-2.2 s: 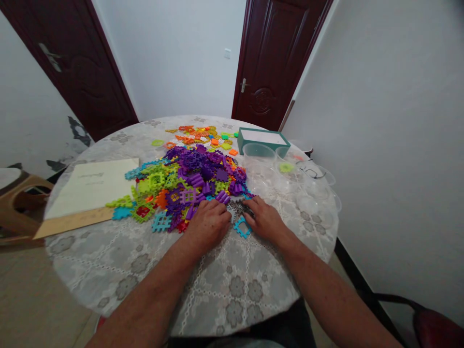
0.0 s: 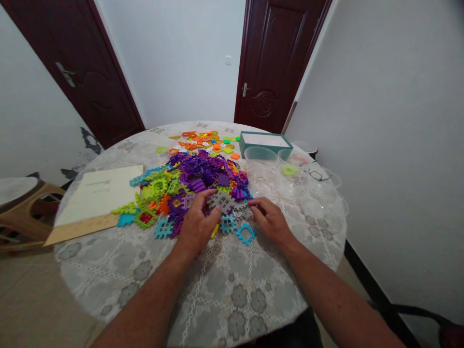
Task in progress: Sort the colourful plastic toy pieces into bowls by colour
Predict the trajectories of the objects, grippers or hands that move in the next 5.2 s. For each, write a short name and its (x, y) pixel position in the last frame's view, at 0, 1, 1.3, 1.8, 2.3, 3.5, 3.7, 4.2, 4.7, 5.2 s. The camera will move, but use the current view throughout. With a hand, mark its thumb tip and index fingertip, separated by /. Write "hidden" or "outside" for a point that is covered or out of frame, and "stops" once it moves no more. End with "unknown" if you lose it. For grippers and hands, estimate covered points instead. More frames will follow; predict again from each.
grey lattice square piece: (222, 201) (219, 200) (220, 201) (228, 208) (239, 212) (259, 188) stops
grey lattice square piece: (244, 213) (242, 211) (245, 211) (240, 215) (242, 214) (259, 188) stops
left hand: (219, 207)/(216, 192) (216, 204)/(212, 189) (217, 206)/(214, 190) (229, 215)/(229, 199) (236, 223)/(238, 205) (204, 201)/(208, 195) (204, 200)/(208, 195) (207, 202)/(211, 196) (210, 203)/(214, 199) (210, 204)/(214, 199)
right hand: (250, 209)/(246, 205) (251, 210)/(246, 211) (251, 206)/(249, 209) (246, 211)/(245, 209) (243, 218)/(240, 210) (269, 184)/(266, 181) (268, 191)/(265, 188) (252, 211)/(252, 206) (256, 217)/(251, 214) (259, 222)/(260, 219)

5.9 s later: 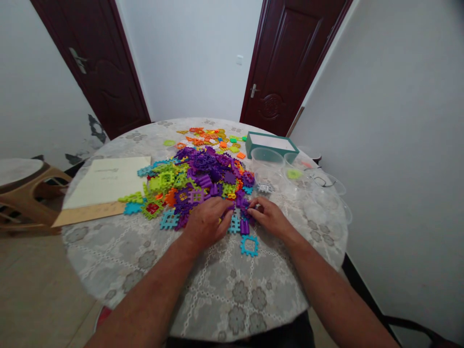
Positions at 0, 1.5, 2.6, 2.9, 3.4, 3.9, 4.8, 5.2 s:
purple ridged block: (245, 226) (249, 212) (245, 210) (244, 213) (260, 197) (267, 138) hidden hidden
left hand: (232, 212)/(234, 208) (238, 216)/(236, 219) (244, 221)/(241, 202) (248, 227)/(246, 203) (236, 212)/(234, 193) (223, 205)/(226, 196) stops
right hand: (249, 211)/(250, 211) (241, 221)/(238, 210) (247, 209)/(246, 210) (244, 211)/(240, 207) (258, 200)/(256, 197) (264, 140)/(267, 138) (252, 242)/(245, 232) (253, 251)/(250, 236)

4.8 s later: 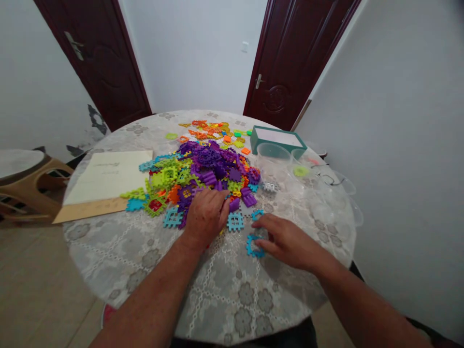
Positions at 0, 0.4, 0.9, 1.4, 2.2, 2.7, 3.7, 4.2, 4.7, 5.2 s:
blue square frame piece: (255, 246) (260, 244) (267, 235) (261, 221) (252, 212) (288, 188) (342, 175) (327, 193) stops
blue square frame piece: (258, 216) (258, 216) (258, 216) (260, 219) (253, 210) (289, 188) (342, 175) (327, 193) stops
light blue lattice square piece: (235, 221) (235, 221) (235, 221) (235, 221) (235, 221) (235, 221) (235, 221) (235, 221) (235, 221) (241, 212)
left hand: (229, 202)/(231, 195) (230, 202)/(231, 197) (234, 205)/(236, 201) (233, 205)/(235, 201) (245, 217)/(248, 204) (237, 207)/(239, 200) (236, 206)/(236, 199) (232, 203)/(232, 196) (225, 198)/(228, 193) (209, 190)/(212, 183)
right hand: (259, 244)/(252, 232) (259, 252)/(256, 236) (267, 235)/(263, 223) (265, 219)/(261, 215) (259, 219)/(254, 213) (294, 191)/(293, 187) (347, 178)/(346, 172) (353, 175)/(348, 172) (251, 229)/(243, 218) (247, 218)/(241, 215)

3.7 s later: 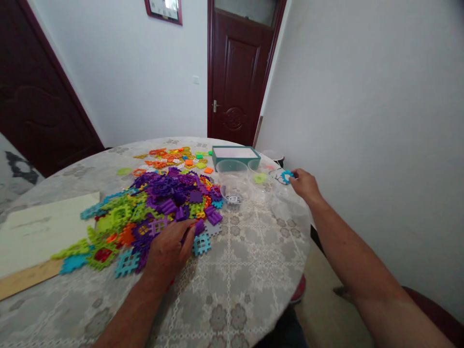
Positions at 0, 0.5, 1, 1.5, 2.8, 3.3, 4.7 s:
blue square frame piece: (287, 177) (282, 194) stops
blue square frame piece: (287, 177) (282, 194) stops
light blue lattice square piece: (202, 244) (202, 244) (202, 244) (205, 234) (210, 236) (208, 238) hidden
light blue lattice square piece: (127, 262) (127, 262) (127, 262) hidden (117, 275) (204, 241) hidden
left hand: (196, 231)/(197, 223) (192, 229)/(192, 221) (183, 226)/(186, 220) (161, 223)/(165, 215) (112, 288)/(119, 279) (197, 243)/(199, 246) (175, 239)/(174, 234)
right hand: (291, 178)/(290, 174) (291, 176)/(289, 174) (216, 250)/(207, 241) (211, 239)/(206, 238) (217, 231)/(218, 237) (213, 232)/(215, 237) (279, 180)/(277, 177)

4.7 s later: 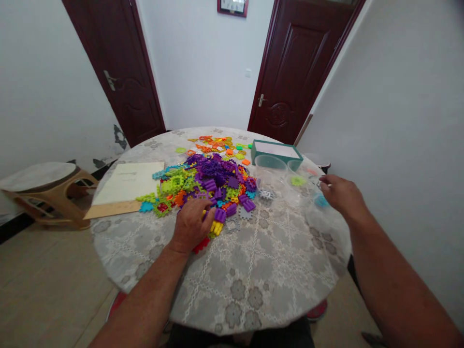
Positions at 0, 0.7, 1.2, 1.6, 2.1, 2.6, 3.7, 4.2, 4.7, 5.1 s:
purple ridged block: (247, 203) hidden hidden (231, 213) (240, 213) (240, 216) (237, 214) (236, 214) (237, 212) (247, 206)
purple ridged block: (231, 210) (224, 213) (222, 210) (220, 207) (218, 204) (234, 206) (234, 210) (232, 210) (242, 207) (257, 201)
left hand: (214, 209)/(213, 206) (224, 224)/(222, 214) (216, 211)/(217, 209) (213, 209)/(216, 202) (215, 211)/(219, 203) (223, 215)/(224, 201) (230, 224)/(230, 202) (227, 220)/(229, 200) (226, 219)/(229, 204) (217, 210)/(216, 199)
right hand: (322, 184)/(320, 181) (248, 210)/(246, 203) (234, 214)/(231, 212) (232, 219)/(226, 209) (238, 219)/(234, 205) (235, 222)/(229, 210) (238, 217)/(233, 207) (237, 220)/(231, 209) (233, 221)/(231, 207) (242, 216)/(241, 202)

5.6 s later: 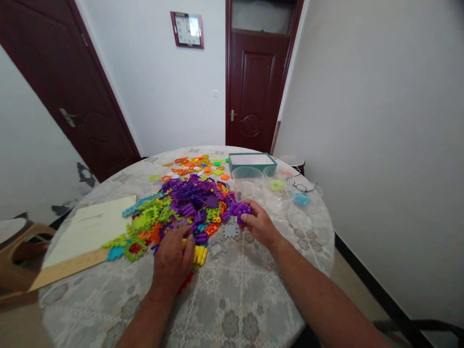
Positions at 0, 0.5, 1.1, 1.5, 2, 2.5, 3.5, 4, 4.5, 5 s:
purple ridged block: (241, 211) (247, 178) hidden hidden hidden hidden hidden hidden hidden hidden
purple ridged block: (237, 209) (244, 178) hidden hidden hidden hidden hidden hidden hidden hidden
purple ridged block: (201, 239) (201, 239) (201, 239) (201, 239) (201, 239) (202, 254) (204, 295) (207, 297) (193, 241) (201, 241)
purple ridged block: (225, 217) (225, 217) (225, 217) (225, 217) (225, 217) (220, 222) (221, 222) (218, 223) (215, 227) (209, 238)
left hand: (192, 237)/(193, 229) (193, 239)/(196, 232) (191, 240)/(196, 235) (185, 237)/(190, 233) (175, 239)/(183, 231) (189, 262)/(198, 243) (211, 278)/(209, 258) (206, 310)/(209, 296) (198, 245)/(193, 240) (206, 244)/(200, 243)
right hand: (241, 218)/(239, 205) (244, 184)/(243, 177) (240, 156)/(241, 152) (217, 207)/(211, 205) (208, 247)/(201, 237) (219, 231)/(215, 223) (220, 231)/(216, 221) (216, 230)/(212, 220) (210, 229)/(210, 230) (207, 233)/(209, 236)

